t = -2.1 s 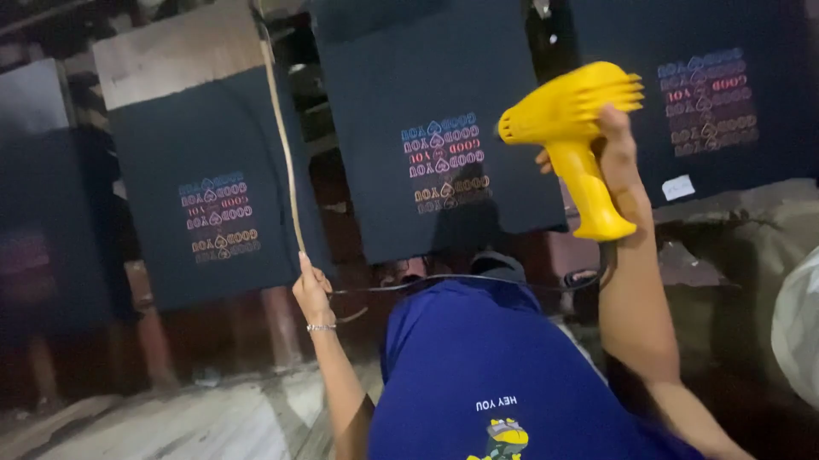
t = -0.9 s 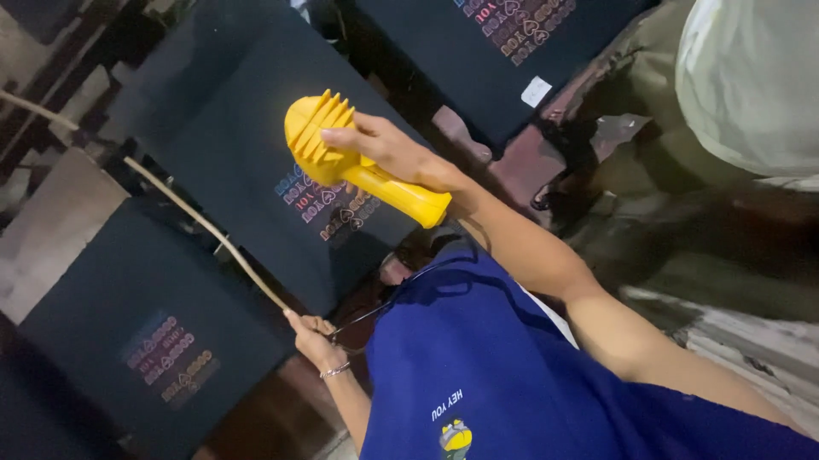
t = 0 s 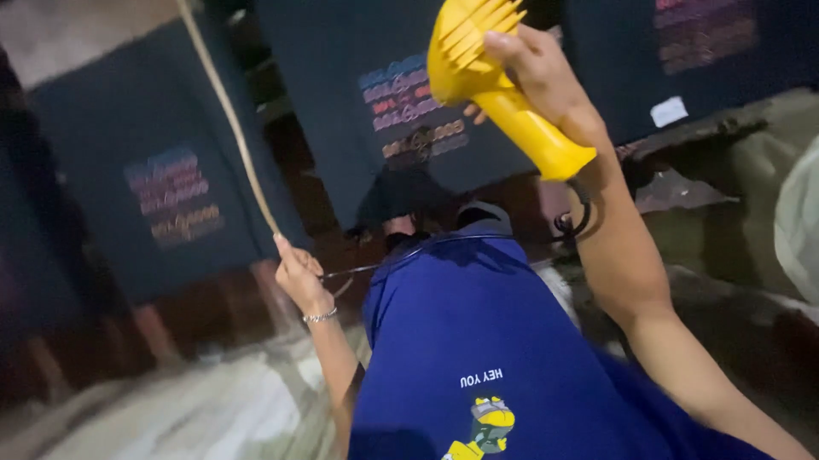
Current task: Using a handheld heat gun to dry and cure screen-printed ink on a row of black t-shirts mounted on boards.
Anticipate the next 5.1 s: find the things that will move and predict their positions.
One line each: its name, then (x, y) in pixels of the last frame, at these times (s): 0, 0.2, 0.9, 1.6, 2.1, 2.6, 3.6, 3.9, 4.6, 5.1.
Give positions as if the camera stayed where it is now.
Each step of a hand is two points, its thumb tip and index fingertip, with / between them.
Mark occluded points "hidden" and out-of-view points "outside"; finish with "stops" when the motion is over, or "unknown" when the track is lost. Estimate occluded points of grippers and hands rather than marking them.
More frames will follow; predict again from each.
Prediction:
yellow heat gun: (486, 74) (455, 86) (497, 76) (428, 77) (468, 57) (401, 68) (367, 43) (396, 27) (384, 67) (486, 64)
beige power cable: (230, 115) (252, 150) (241, 167) (247, 166) (255, 148) (262, 158) (252, 149) (248, 139) (254, 104) (252, 89)
left hand: (276, 239)/(303, 270) (283, 251)/(313, 278) (275, 258)/(310, 284) (279, 256)/(315, 284) (283, 242)/(313, 274) (297, 249)/(330, 281) (293, 250)/(322, 280) (292, 248)/(320, 281) (298, 236)/(326, 262) (297, 228)/(324, 263)
right hand: (486, 47)/(460, 43) (447, 56)/(430, 54) (496, 33)/(477, 32) (412, 40)/(406, 29) (463, 13)/(454, 23) (388, 28)/(379, 20) outside outside (365, 29)/(371, 44) (481, 30)/(473, 42)

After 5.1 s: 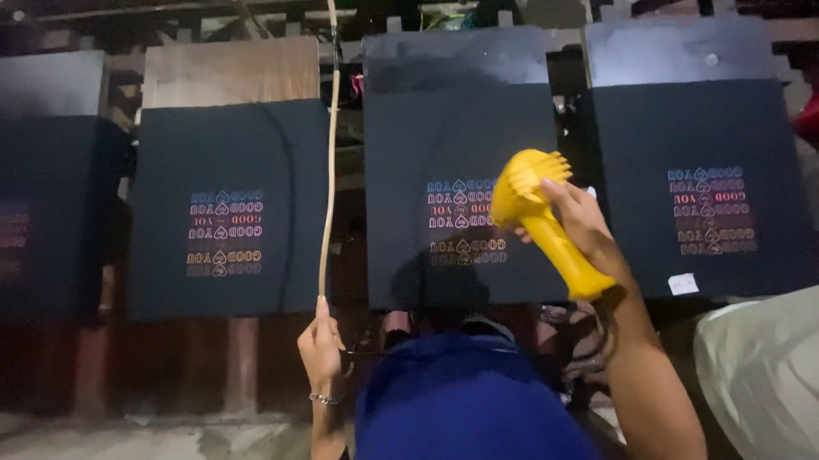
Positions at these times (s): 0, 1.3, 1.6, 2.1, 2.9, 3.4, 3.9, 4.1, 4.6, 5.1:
yellow heat gun: (535, 210) (537, 243) (459, 247) (525, 250) (472, 244) (535, 227) (520, 187) (569, 177) (408, 194) (266, 195)
beige power cable: (331, 172) (346, 150) (327, 139) (334, 167) (324, 181) (312, 191) (298, 190) (278, 195) (155, 208) (107, 218)
left hand: (320, 300)/(334, 343) (328, 295)/(340, 334) (323, 295)/(328, 331) (319, 297)/(332, 335) (312, 313)/(328, 354) (308, 319)/(326, 361) (299, 321)/(322, 360) (278, 328)/(304, 360) (134, 352)/(170, 380) (65, 356)/(90, 388)
right hand: (538, 185)/(525, 190) (541, 215)/(529, 217) (454, 217)/(444, 216) (525, 229)/(513, 232) (470, 226)/(459, 227) (542, 202)/(525, 205) (530, 166)/(514, 170) (570, 140)/(545, 131) (393, 152)/(375, 157) (253, 163)/(276, 170)

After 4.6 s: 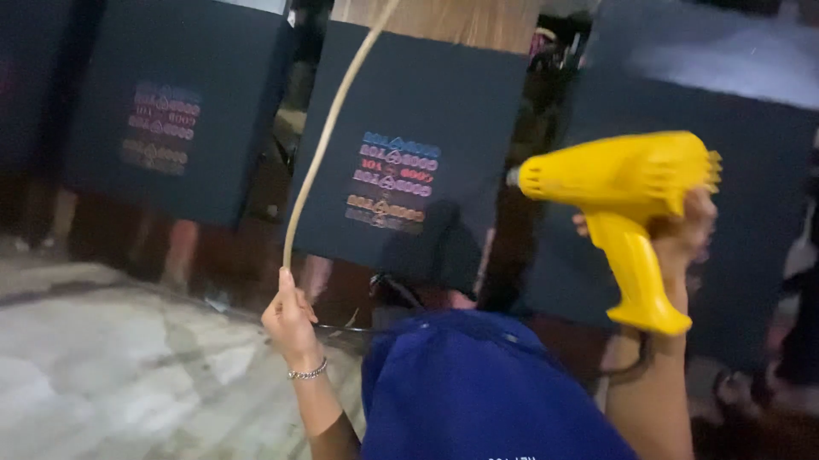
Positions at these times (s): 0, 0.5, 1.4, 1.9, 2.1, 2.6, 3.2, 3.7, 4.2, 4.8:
yellow heat gun: (621, 201) (463, 158) (385, 138) (459, 169) (400, 162) (397, 168) (401, 188) (442, 215) (391, 220) (444, 254)
beige power cable: (325, 134) (268, 129) (275, 132) (299, 127) (292, 131) (283, 141) (281, 150) (283, 154) (293, 154) (302, 150)
left hand: (281, 275)/(306, 311) (210, 255)/(227, 291) (204, 254)/(211, 293) (229, 243)/(239, 279) (222, 249)/(233, 285) (217, 260)/(230, 295) (216, 258)/(222, 297) (220, 254)/(224, 291) (232, 251)/(239, 290) (238, 246)/(246, 285)
right hand: (637, 151)/(582, 143) (478, 123)/(475, 130) (379, 112)/(392, 113) (464, 130)/(469, 149) (384, 124)/(398, 145) (379, 137)/(396, 152) (404, 164)/(411, 165) (448, 199)/(453, 194) (380, 195)/(394, 201) (439, 226)/(447, 236)

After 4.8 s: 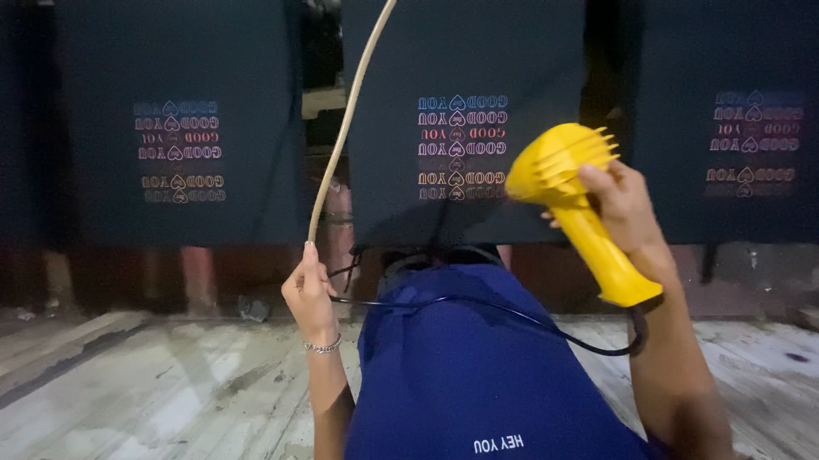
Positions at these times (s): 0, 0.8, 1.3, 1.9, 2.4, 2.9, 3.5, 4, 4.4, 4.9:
yellow heat gun: (568, 194) (537, 138) (448, 118) (281, 68) (213, 70) (350, 88) (165, 99) (348, 123) (262, 147) (315, 161)
beige power cable: (347, 121) (283, 131) (230, 71) (257, 92) (225, 89) (250, 85) (243, 93) (226, 89) (225, 97) (195, 94)
left hand: (308, 247)/(329, 284) (250, 276)/(282, 305) (131, 246)/(167, 280) (104, 239)/(114, 277) (89, 244)/(105, 276) (118, 227)/(128, 264) (114, 244)/(129, 281) (112, 230)/(129, 267) (104, 237)/(125, 274) (89, 236)/(115, 273)
right hand: (566, 164)/(557, 174) (591, 107)/(553, 92) (479, 80)/(447, 83) (249, 18)/(283, 32) (183, 35)/(211, 37) (339, 46)/(361, 57) (125, 57)/(163, 78) (342, 75)/(362, 95) (243, 116)/(264, 124) (302, 126)/(325, 140)

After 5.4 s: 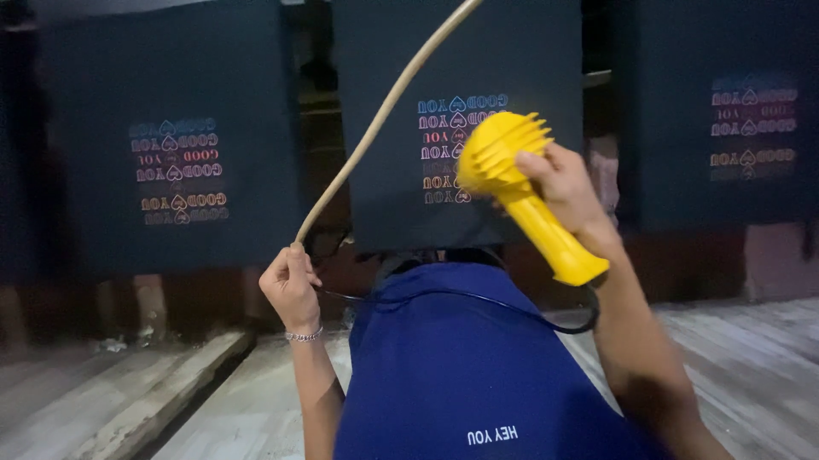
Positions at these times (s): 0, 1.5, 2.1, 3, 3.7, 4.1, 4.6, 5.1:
yellow heat gun: (512, 179) (566, 113) (433, 140) (240, 14) (380, 41) (331, 77) (270, 96) (394, 126)
beige power cable: (379, 119) (409, 112) (354, 141) (147, 71) (176, 32) (181, 49) (169, 44) (200, 55)
left hand: (295, 242)/(312, 278) (299, 273)/(321, 302) (182, 281)/(202, 308) (50, 267)/(82, 300) (70, 228)/(91, 271) (81, 235)/(99, 276) (74, 248)/(97, 287) (94, 239)/(109, 277)
right hand: (504, 157)/(503, 167) (595, 82)/(556, 91) (452, 114)/(425, 93) outside outside/(383, 14) (328, 25)/(338, 43) (247, 57)/(269, 74) (399, 81)/(401, 96)

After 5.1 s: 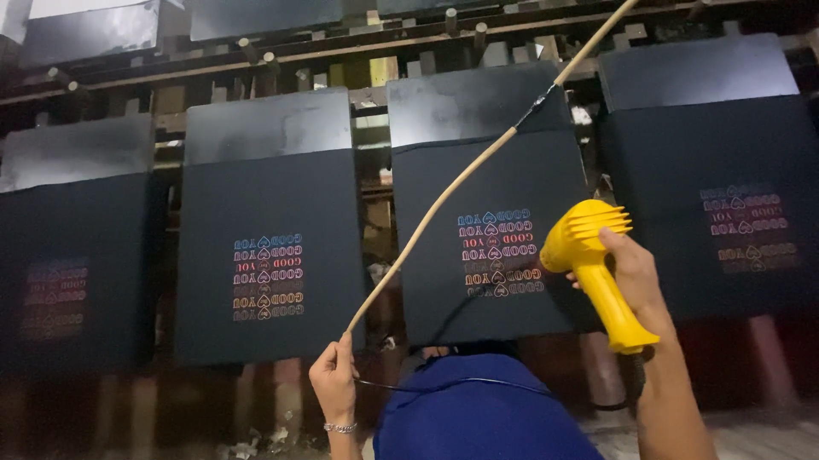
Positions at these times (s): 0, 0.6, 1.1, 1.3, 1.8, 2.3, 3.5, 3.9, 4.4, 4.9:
yellow heat gun: (587, 258) (509, 268) (601, 285) (549, 285) (529, 298) (633, 272) (536, 242) (580, 238) (564, 245) (561, 240)
beige power cable: (431, 212) (429, 212) (436, 204) (432, 206) (434, 209) (423, 206) (354, 230) (340, 208) (357, 215) (359, 214)
left hand: (345, 338)/(351, 370) (344, 344)/(351, 376) (356, 331)/(358, 364) (353, 333)/(357, 369) (354, 338)/(360, 372) (343, 337)/(348, 368) (263, 364)/(273, 399) (269, 349)/(279, 382) (277, 341)/(284, 374) (276, 334)/(282, 369)
right hand: (601, 233)/(584, 238) (505, 249)/(494, 254) (615, 260)/(596, 264) (557, 261)/(545, 268) (527, 282)/(519, 282) (663, 253)/(623, 250) (570, 224)/(534, 209) (627, 224)/(583, 203) (611, 230)/(569, 211) (609, 224)/(569, 200)

